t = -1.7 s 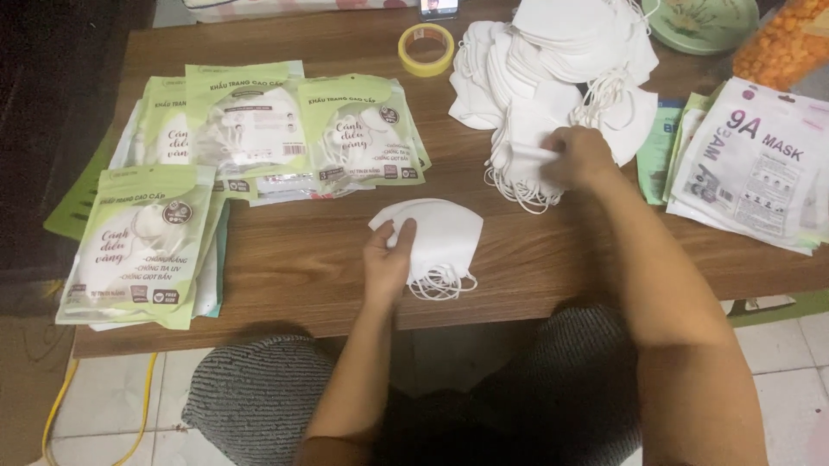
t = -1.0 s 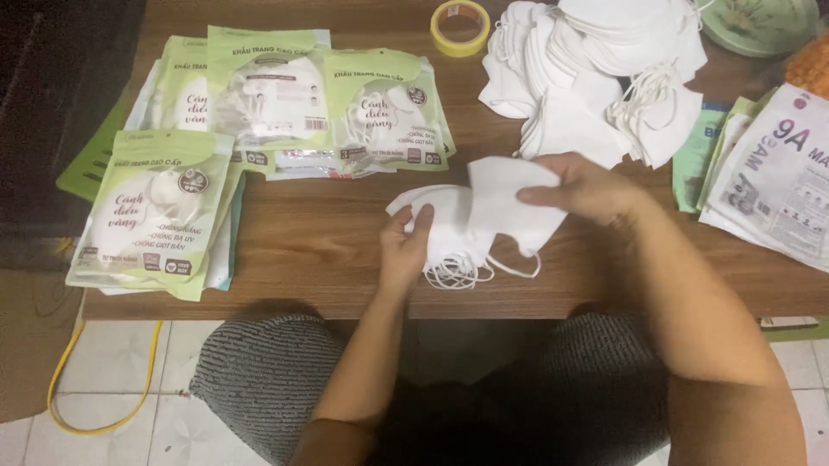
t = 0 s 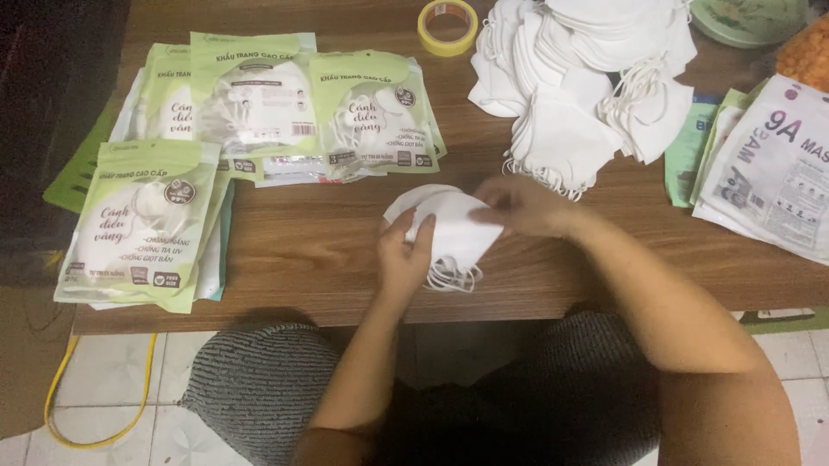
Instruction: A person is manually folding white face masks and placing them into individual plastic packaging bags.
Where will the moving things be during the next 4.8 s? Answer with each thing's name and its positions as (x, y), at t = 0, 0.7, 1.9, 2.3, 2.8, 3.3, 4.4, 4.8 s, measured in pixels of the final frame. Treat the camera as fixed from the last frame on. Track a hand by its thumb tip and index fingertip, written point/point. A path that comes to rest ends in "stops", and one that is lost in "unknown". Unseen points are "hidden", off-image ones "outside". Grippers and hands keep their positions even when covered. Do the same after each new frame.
stack of white face masks: (438, 233) (455, 233) (451, 236) (452, 235) (448, 235) (447, 239) (451, 238) (456, 239)
white face mask: hidden (560, 131) (560, 131) (561, 130) (538, 164) (466, 237) hidden hidden
left hand: (433, 221)/(426, 218) (434, 212)/(430, 203) (427, 221)/(439, 206) (424, 220)/(437, 206) (427, 217)/(431, 204) (434, 213)/(434, 210) stops
right hand: (472, 215)/(471, 207) (555, 168)/(585, 118) (563, 169)/(585, 129) (565, 169)/(587, 118) (543, 158)/(548, 148) (460, 218)/(463, 218) (566, 160)/(587, 122) (561, 167)/(587, 123)

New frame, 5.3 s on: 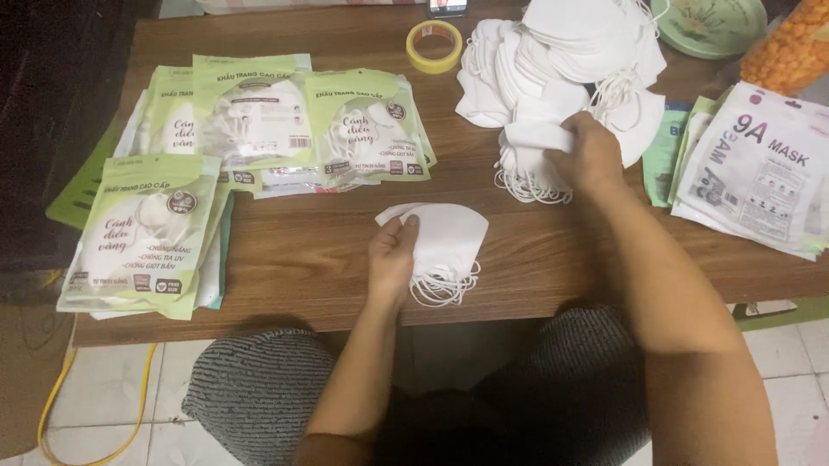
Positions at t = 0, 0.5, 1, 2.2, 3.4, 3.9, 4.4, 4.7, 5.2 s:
stack of white face masks: (444, 241) (431, 246) (433, 239) (429, 229) (441, 238) (435, 237) (442, 238) (439, 237) (452, 240)
white face mask: (539, 148) (459, 216) (439, 235) hidden hidden hidden hidden hidden hidden
white face mask: hidden hidden hidden (532, 160) (525, 160) (496, 193) (454, 238) (441, 237) hidden
left hand: (414, 216)/(423, 217) (407, 213)/(420, 219) (410, 212)/(416, 211) (394, 215)/(402, 207) (411, 217)/(418, 215) (412, 218)/(417, 215) (417, 221)/(425, 218) (413, 219)/(423, 214) (433, 233)/(439, 223)
right hand: (550, 153)/(565, 130) (465, 223)/(468, 186) (439, 243)/(444, 211) (535, 177)/(566, 130) (544, 174)/(544, 142) (494, 187)/(494, 179) (441, 238)/(446, 229) (431, 242)/(441, 192) (456, 211)/(464, 203)

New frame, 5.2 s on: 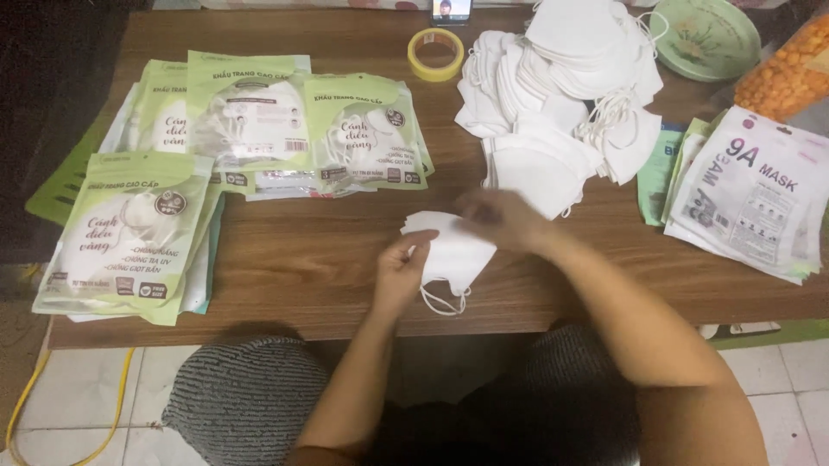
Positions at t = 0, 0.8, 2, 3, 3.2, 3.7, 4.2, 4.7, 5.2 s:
stack of white face masks: (448, 251) (437, 248) (443, 256) (435, 250) (428, 250) (445, 257) stops
white face mask: (534, 168) (519, 176) (450, 259) hidden hidden hidden hidden hidden hidden
white face mask: hidden hidden (518, 182) (508, 204) (484, 247) (457, 264) hidden hidden hidden
left hand: (428, 243)/(435, 233) (422, 239)/(425, 229) (423, 235)/(429, 237) (415, 230)/(418, 230) (415, 230)/(420, 231) (425, 230)/(434, 237) (419, 231)/(426, 232) stops
right hand: (453, 223)/(462, 214) (542, 181)/(537, 165) (532, 198)/(537, 163) (521, 180)/(517, 171) (483, 208)/(479, 202) (450, 232)/(447, 225) (522, 193)/(520, 164) (527, 197)/(529, 165) (536, 182)/(531, 165)

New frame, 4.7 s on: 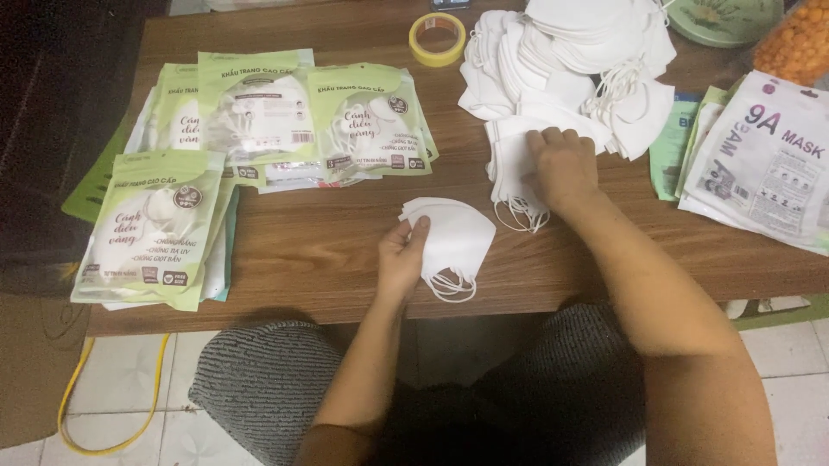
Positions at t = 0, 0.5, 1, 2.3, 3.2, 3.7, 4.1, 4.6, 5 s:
stack of white face masks: (453, 239) (452, 239) (448, 235) (465, 239) (467, 241) (462, 217) (452, 220) (413, 186) (407, 182)
white face mask: (521, 160) (520, 160) (517, 195) (469, 240) hidden hidden hidden hidden hidden
left hand: (424, 215)/(430, 217) (425, 215)/(430, 220) (423, 225)/(403, 191) (436, 219)/(442, 220) (440, 220)/(442, 220) (447, 193)/(443, 193) (428, 191)/(424, 189) (387, 166)/(394, 166) (395, 171)/(400, 171)
right hand: (533, 178)/(534, 145) (541, 162)/(535, 145) (521, 179)/(515, 167) (536, 168)/(550, 128) (544, 168)/(552, 131) (554, 157)/(550, 132) (561, 155)/(553, 146) (564, 150)/(555, 144) (559, 126)/(563, 117)

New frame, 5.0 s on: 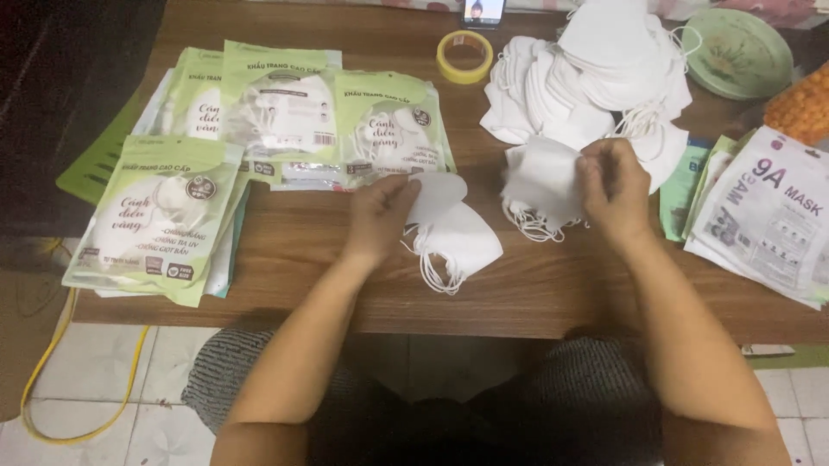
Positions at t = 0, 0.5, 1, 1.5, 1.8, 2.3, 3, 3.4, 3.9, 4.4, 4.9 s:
stack of white face masks: (431, 198) (460, 215) (431, 184) (401, 177) (405, 180) (433, 194) (462, 230) (461, 233) (442, 215) (395, 191) (431, 229)
white face mask: (544, 179) (466, 283) (466, 283) (468, 265) (469, 252) (491, 240) (469, 235) hidden hidden hidden hidden
small bunch of white face masks: (461, 241) (461, 241) (461, 241) (461, 241) (461, 241) (461, 241) (461, 241) (461, 241) (461, 241) (459, 238) (549, 195)
left hand: (421, 186)/(425, 186) (444, 196)/(450, 195) (416, 179)/(422, 168) (366, 157)/(378, 151) (372, 159)/(383, 153) (417, 181)/(422, 176) (438, 199)/(448, 195) (437, 200)/(452, 197) (406, 200)/(431, 191) (348, 179)/(349, 161) (397, 208)/(398, 190)
right hand: (586, 160)/(590, 151) (500, 206)/(495, 203) (476, 231)/(481, 218) (443, 328)/(449, 308) (469, 297)/(451, 286) (516, 213)/(506, 201) (488, 211)/(489, 201) (486, 224)/(483, 218) (487, 207)/(483, 198) (455, 247)/(474, 209) (570, 205)/(582, 169)

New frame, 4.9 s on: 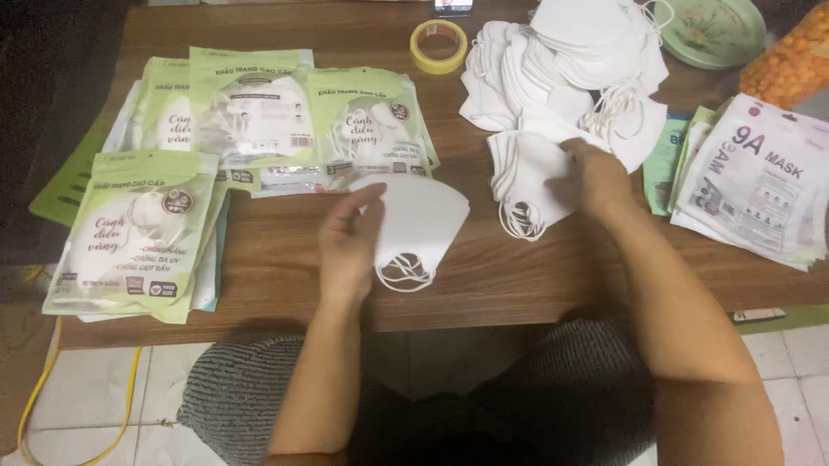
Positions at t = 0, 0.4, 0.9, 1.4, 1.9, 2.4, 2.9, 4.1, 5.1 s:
stack of white face masks: (417, 223) (451, 244) (445, 243) (453, 252) (454, 252) (456, 252) (443, 253) (463, 254) (463, 259)
white face mask: hidden (542, 173) (518, 205) (459, 252) hidden hidden hidden hidden hidden
white face mask: hidden hidden hidden hidden (538, 173) (539, 174) (501, 227) (467, 254) hidden
white face mask: hidden hidden hidden hidden hidden hidden hidden (534, 172) (471, 256)
left hand: (381, 204)/(380, 186) (427, 229)/(428, 216) (427, 223)/(426, 213) (428, 223)/(429, 220) (431, 223)/(432, 222) (430, 222)/(433, 224) (427, 220)/(432, 222) (433, 224)/(441, 228) (440, 225)/(444, 228)
right hand: (555, 187)/(565, 149) (562, 178)/(565, 152) (525, 197)/(527, 183) (470, 218)/(474, 204) (554, 185)/(564, 153) (564, 166)/(561, 148) (505, 197)/(500, 189) (551, 186)/(553, 148) (463, 243)/(466, 230)

